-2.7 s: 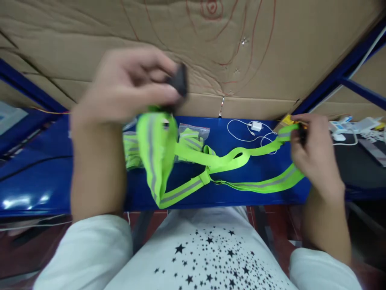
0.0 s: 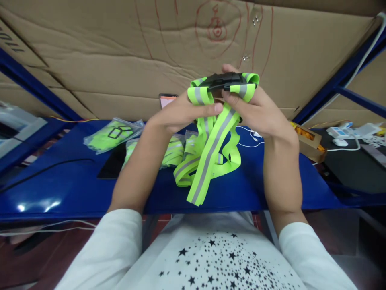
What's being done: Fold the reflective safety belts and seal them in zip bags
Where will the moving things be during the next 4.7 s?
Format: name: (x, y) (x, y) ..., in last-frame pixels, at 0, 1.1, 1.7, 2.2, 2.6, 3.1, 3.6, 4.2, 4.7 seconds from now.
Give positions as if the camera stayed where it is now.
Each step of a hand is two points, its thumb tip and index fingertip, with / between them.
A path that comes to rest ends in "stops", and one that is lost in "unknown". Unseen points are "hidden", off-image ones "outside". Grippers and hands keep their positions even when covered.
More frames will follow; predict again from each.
neon reflective safety belt: (214, 133) (213, 139) (229, 121) (220, 135) (233, 114) (226, 115) (224, 120) (229, 111) (221, 121)
left hand: (228, 110)/(230, 94) (235, 128)/(233, 114) (245, 135)/(245, 132) (243, 125)/(243, 117) (243, 138)/(246, 133) (240, 136)/(239, 123) (243, 129)/(243, 126) (238, 135)/(238, 124) (231, 137)/(232, 124)
right hand: (220, 96)/(216, 96) (222, 92)/(224, 95) (245, 67)/(265, 96) (224, 96)/(220, 107) (239, 77)/(235, 96) (232, 82)/(217, 96) (222, 118)/(218, 97) (227, 89)/(228, 90) (210, 123)/(216, 113)

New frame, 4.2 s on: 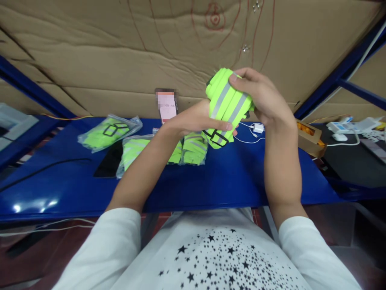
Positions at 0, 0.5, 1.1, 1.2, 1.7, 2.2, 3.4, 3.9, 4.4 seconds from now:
neon reflective safety belt: (228, 105) (219, 116) (225, 110) (229, 105) (233, 103) (228, 101) (218, 108) (221, 90) (200, 99)
left hand: (238, 131)/(237, 119) (230, 133)/(231, 120) (224, 115)/(229, 116) (231, 124)/(233, 118) (240, 128)/(243, 124) (227, 134)/(225, 116) (225, 119)/(218, 110) (216, 86)/(221, 91) (212, 96)/(207, 93)
right hand: (225, 81)/(227, 82) (209, 118)/(214, 108) (218, 93)/(221, 90) (225, 86)/(228, 89) (228, 81)/(231, 90) (226, 74)/(226, 99) (215, 102)/(215, 102) (214, 85)/(218, 86) unknown

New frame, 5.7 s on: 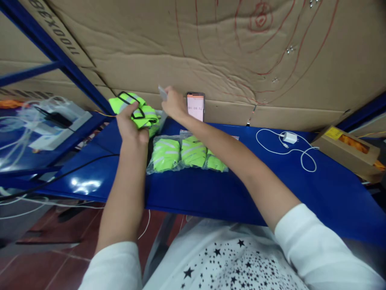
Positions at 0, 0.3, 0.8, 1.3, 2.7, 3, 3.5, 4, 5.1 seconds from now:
neon reflective safety belt: (136, 110) (177, 119) (240, 194) (241, 192) (231, 174) (230, 173) (230, 170) (230, 176) (231, 160)
clear zip bag: (162, 97) (220, 131) (251, 154) (253, 149) (233, 142) (234, 141) (236, 140) (241, 145) (236, 126)
left hand: (139, 104)/(137, 102) (180, 116)/(183, 112) (245, 211)/(251, 190) (246, 208)/(249, 181) (239, 181)/(238, 157) (237, 174)/(239, 165) (242, 176)/(237, 161) (240, 182)/(240, 170) (234, 158)/(232, 143)
right hand: (166, 94)/(162, 94) (236, 126)/(242, 114) (244, 162)/(245, 162) (234, 165)/(236, 163) (255, 166)/(248, 157) (253, 165)/(242, 156) (252, 166)/(247, 160) (246, 168)/(248, 169) (236, 165)/(231, 156)

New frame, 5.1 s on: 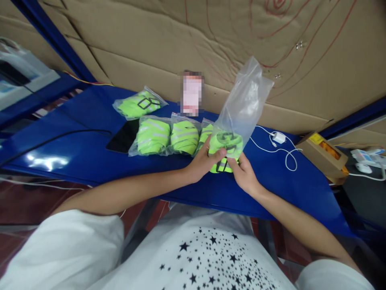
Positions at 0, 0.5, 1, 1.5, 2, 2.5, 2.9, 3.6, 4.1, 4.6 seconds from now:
neon reflective safety belt: (224, 151) (224, 152) (223, 150) (223, 144) (221, 140) (219, 142) (225, 145) (217, 190) (210, 184) (211, 173)
clear zip bag: (242, 109) (228, 112) (219, 109) (217, 119) (214, 119) (216, 136) (226, 146) (219, 182) (213, 179) (214, 167)
left hand: (229, 148)/(227, 134) (231, 152)/(224, 136) (229, 146)/(227, 138) (231, 154)/(232, 143) (233, 158)/(233, 144) (236, 169)/(238, 156) (238, 173)/(242, 179) (236, 165)/(238, 158) (230, 157)/(231, 162) (227, 145)/(230, 150)
right hand: (228, 156)/(223, 147) (228, 156)/(227, 152) (226, 161)/(231, 142) (234, 153)/(233, 140) (234, 153)/(240, 140) (227, 154)/(234, 142) (226, 158)/(241, 151) (249, 159)/(242, 158) (241, 166)/(241, 173) (243, 162)/(240, 166)

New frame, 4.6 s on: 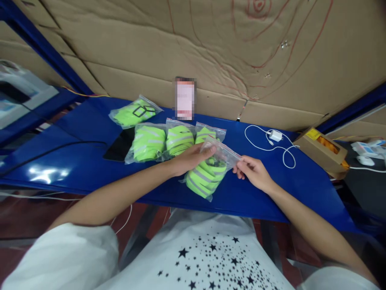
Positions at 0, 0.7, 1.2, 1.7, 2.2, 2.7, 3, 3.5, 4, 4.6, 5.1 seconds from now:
neon reflective safety belt: (206, 176) (209, 174) (208, 175) (209, 180) (211, 185) (214, 192) (213, 194) (215, 196) (213, 202) (229, 167) (236, 117)
clear zip bag: (209, 169) (212, 168) (211, 168) (212, 174) (213, 179) (215, 187) (215, 190) (215, 193) (214, 198) (234, 163) (238, 117)
left hand: (219, 146)/(224, 151) (211, 138)/(217, 143) (211, 140)/(217, 144) (217, 147)/(223, 150) (220, 152)/(226, 155) (223, 160)/(231, 160) (225, 163)/(231, 162) (227, 168)/(226, 168) (229, 172)/(229, 173) (226, 166)/(222, 147) (222, 160)/(222, 155)
right hand: (238, 162)/(236, 166) (240, 157)/(243, 164) (240, 159)/(241, 163) (237, 161)/(240, 165) (235, 163)/(237, 167) (233, 167)/(235, 169) (232, 169)/(235, 171) (230, 172)/(230, 172) (231, 177)/(229, 177) (246, 161)/(243, 150) (248, 115)/(247, 117)

